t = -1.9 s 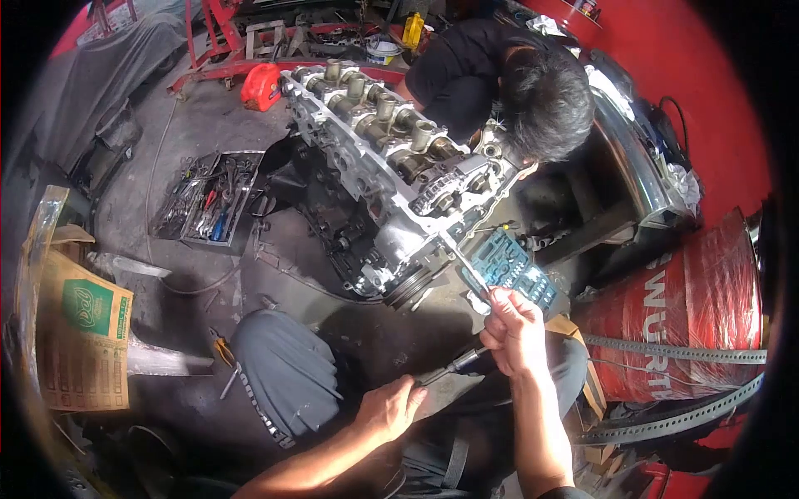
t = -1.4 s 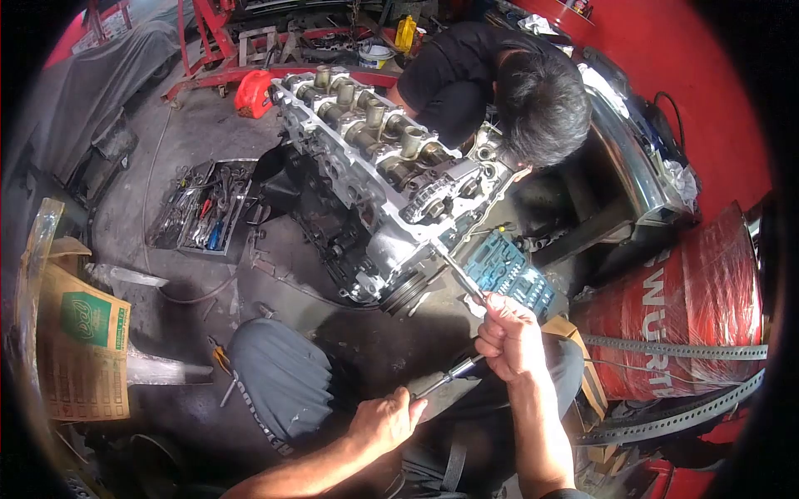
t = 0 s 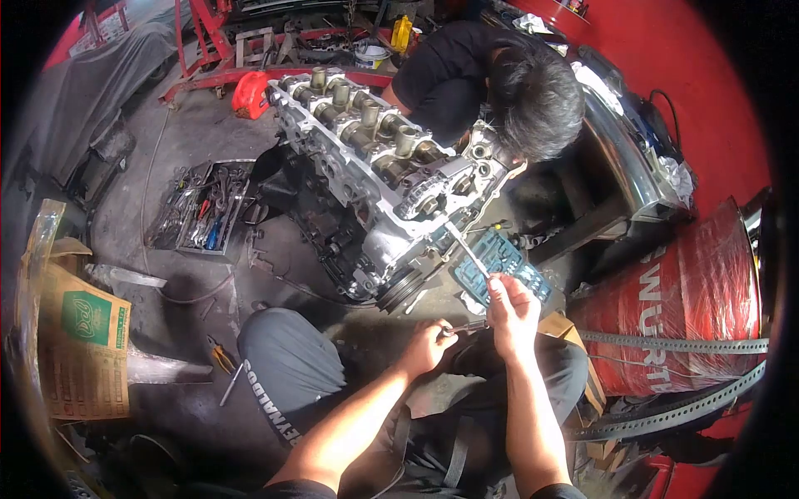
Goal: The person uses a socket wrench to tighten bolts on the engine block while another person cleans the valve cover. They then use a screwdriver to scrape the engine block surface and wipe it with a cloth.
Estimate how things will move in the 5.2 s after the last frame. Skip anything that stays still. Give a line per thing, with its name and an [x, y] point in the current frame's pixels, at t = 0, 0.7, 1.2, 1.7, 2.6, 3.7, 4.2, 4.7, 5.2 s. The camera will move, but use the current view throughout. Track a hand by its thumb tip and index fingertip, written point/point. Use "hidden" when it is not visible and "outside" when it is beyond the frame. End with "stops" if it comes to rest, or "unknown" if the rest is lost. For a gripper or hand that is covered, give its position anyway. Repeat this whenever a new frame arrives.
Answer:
chrome T-handle socket wrench: [478, 263] [478, 259] [477, 258] [498, 252] [500, 247] [505, 237] stops
black-handled socket driver: [457, 331] [448, 365] [443, 359] [451, 333] [458, 337] [459, 305] [479, 300] [502, 300] [465, 320]
left hand: [455, 338]/[448, 331] [435, 382]/[413, 396] [441, 381]/[414, 379] [454, 341]/[447, 336] [456, 347]/[440, 348] [462, 312]/[453, 303] [481, 306]/[481, 294] [503, 309]/[504, 286] [461, 325]/[457, 319]
right hand: [492, 281]/[488, 279] [501, 276]/[492, 277] [500, 276]/[493, 279] [511, 267]/[501, 268] [515, 257]/[506, 260] [516, 252]/[509, 252] [521, 245]/[521, 243] stops

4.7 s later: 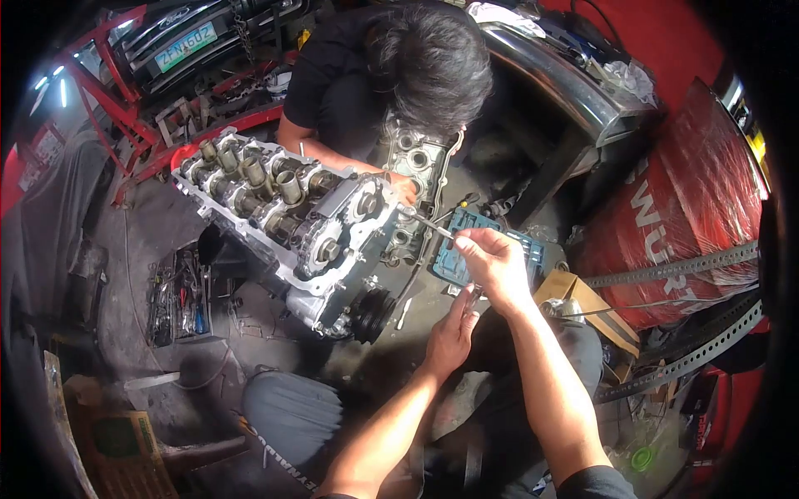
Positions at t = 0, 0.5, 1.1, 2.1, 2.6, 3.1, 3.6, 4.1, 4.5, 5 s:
chrome T-handle socket wrench: [443, 232] [445, 236] [442, 236] [460, 240] [437, 226] [431, 220] [424, 217] [429, 213] [417, 216] [430, 219]
black-handled socket driver: [468, 303] [439, 333] [447, 303] [434, 354] [451, 263] [444, 255] [446, 248] [449, 240] [445, 231] [451, 251]
left hand: [472, 312]/[465, 287] [435, 340]/[431, 334] [450, 308]/[456, 305] [437, 360]/[436, 356] [468, 262]/[468, 238] [464, 248]/[460, 224] [469, 240]/[460, 216] [472, 230]/[457, 208] [465, 218]/[452, 209] [471, 242]/[460, 221]
right hand: [457, 241]/[458, 238] [464, 238]/[458, 246] [467, 284]/[467, 248] [498, 206]/[464, 244] [494, 216]/[462, 236] [494, 266]/[481, 264] [485, 292]/[488, 257] [481, 283]/[462, 262] [486, 247]/[480, 257] [514, 200]/[494, 227]

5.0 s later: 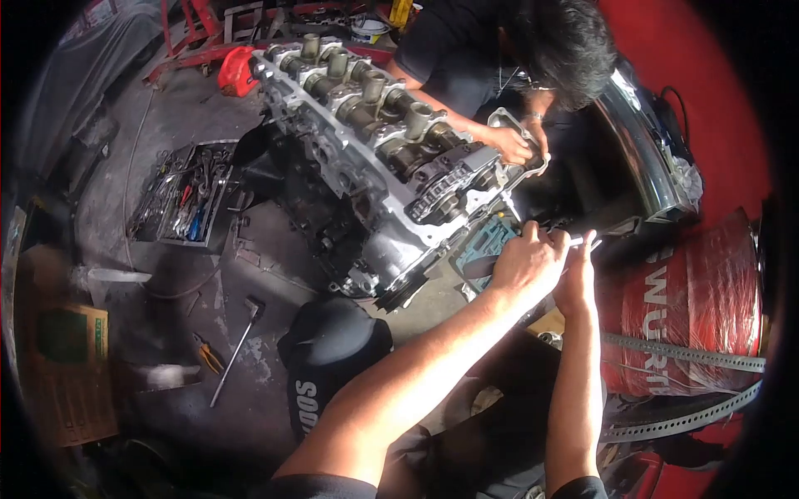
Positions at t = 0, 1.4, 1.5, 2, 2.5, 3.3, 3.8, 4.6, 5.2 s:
chrome T-handle socket wrench: [517, 217] [525, 219] [530, 229] [522, 217] [518, 217] [521, 215] [522, 216] [540, 238] [538, 239]
black-handled socket driver: [531, 254] [538, 249] [547, 261] [540, 258] [528, 253] [532, 245] [532, 247] [526, 308] [497, 314]
left hand: [552, 254]/[550, 232] [566, 252]/[563, 225] [575, 267]/[576, 238] [567, 257]/[565, 236] [555, 257]/[551, 239] [559, 245]/[555, 232] [561, 241]/[557, 231] [545, 309]/[554, 292] [514, 317]/[512, 308]
right hand: [590, 234]/[563, 249] [549, 257]/[545, 253] [548, 259]/[548, 249] [557, 251]/[560, 257] [568, 241]/[553, 245] [561, 276]/[571, 262] [564, 269]/[565, 266] [563, 254]/[552, 262] [554, 261]/[547, 270]

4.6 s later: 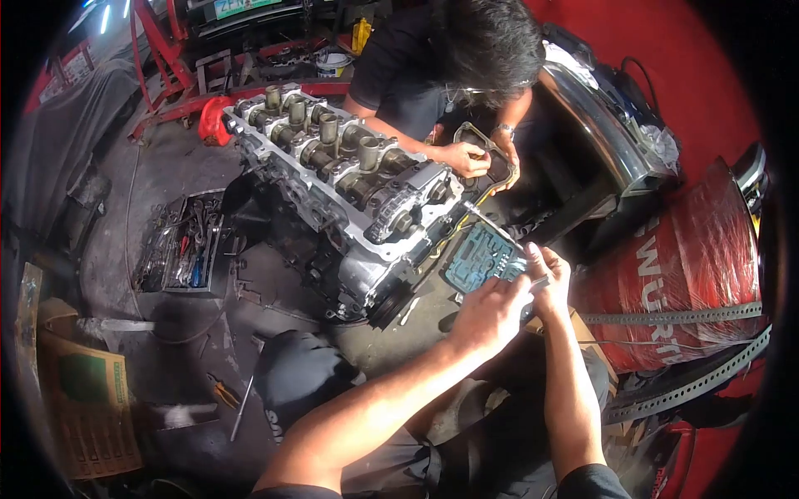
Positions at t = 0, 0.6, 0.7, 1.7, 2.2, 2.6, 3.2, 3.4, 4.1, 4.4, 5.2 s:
chrome T-handle socket wrench: [506, 236] [503, 238] [501, 239] [504, 238] [508, 243] [509, 243] [525, 259] [508, 301] [511, 246] [509, 245] [505, 241]
black-handled socket driver: [497, 303] [473, 313] [471, 313] [491, 311] [488, 311] [489, 342] [454, 411] [446, 424] [454, 391] [459, 367] [465, 322]
left hand: [517, 301]/[522, 283] [490, 314]/[486, 305] [487, 312]/[483, 305] [498, 309]/[495, 301] [501, 311]/[499, 301] [495, 318]/[503, 307] [426, 397]/[428, 392] [439, 422]/[442, 419] [431, 425]/[436, 417] [469, 377]/[464, 356] [448, 329]/[447, 328]
right hand: [530, 246]/[522, 256] [521, 255]/[519, 264] [520, 255]/[519, 262] [524, 239]/[517, 256] [539, 237]/[522, 269] [540, 237]/[522, 270] [538, 237]/[520, 271] [545, 229]/[526, 264] [538, 235]/[522, 266] stops

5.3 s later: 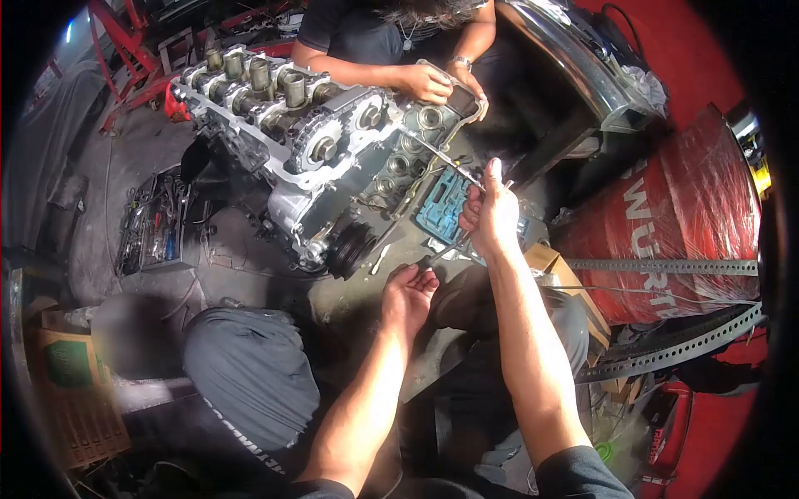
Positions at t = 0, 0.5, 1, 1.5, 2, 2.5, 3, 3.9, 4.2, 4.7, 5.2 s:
black-handled socket driver: [431, 261] [452, 261] [448, 263] [446, 267] [441, 264] [441, 263] [445, 261] [428, 284] [435, 282] [430, 277] [436, 274]
left hand: [412, 268]/[413, 268] [442, 263]/[455, 270] [449, 271]/[434, 279] [443, 281]/[425, 290] [441, 272]/[423, 280] [435, 276]/[410, 286] [444, 274]/[419, 283] [432, 304]/[408, 306] [432, 298]/[413, 300] [413, 310]/[402, 303] [419, 319]/[404, 315]
right hand: [497, 159]/[478, 196] [498, 158]/[480, 192] [500, 161]/[473, 174] [505, 162]/[474, 178] [505, 163]/[483, 170] [482, 176]/[478, 169] [507, 161]/[496, 159] [465, 187]/[470, 195] [467, 175]/[475, 193] [471, 171]/[471, 192] [471, 168]/[469, 191]

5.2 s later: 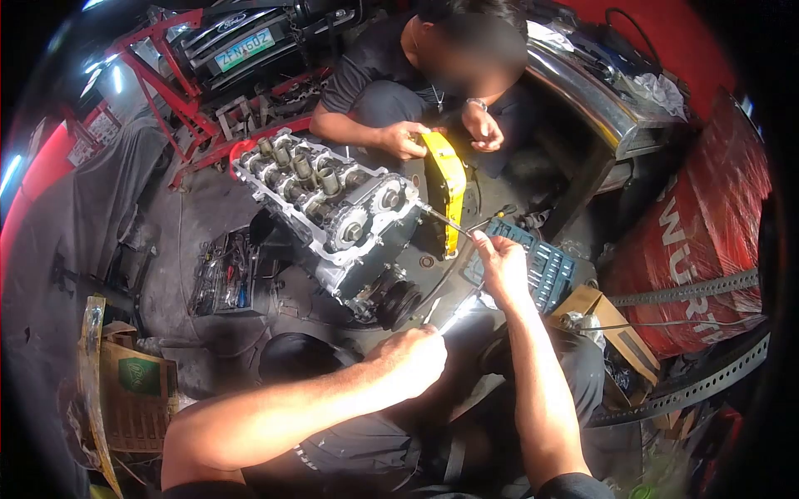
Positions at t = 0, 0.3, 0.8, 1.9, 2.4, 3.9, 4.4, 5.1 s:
chrome T-handle socket wrench: [457, 226] [460, 228] [455, 247] [450, 242] [447, 243] [450, 243] [462, 244] [459, 244]
black-handled socket driver: [444, 327] [445, 330] [454, 327] [528, 214] [548, 185] [468, 302] [441, 344] [520, 214]
left hand: [428, 363]/[418, 359] [449, 345]/[430, 344] [451, 336]/[445, 331] [538, 209]/[513, 189] [557, 183]/[540, 183] [471, 309]/[463, 305] [442, 364]/[432, 342] [547, 186]/[538, 169]
right hand: [475, 233]/[480, 252] [480, 240]/[483, 256] [469, 262]/[476, 269] [483, 261]/[484, 253] [527, 232]/[535, 221] [474, 259]/[475, 254] [489, 242]/[478, 245] [495, 256]/[485, 256]

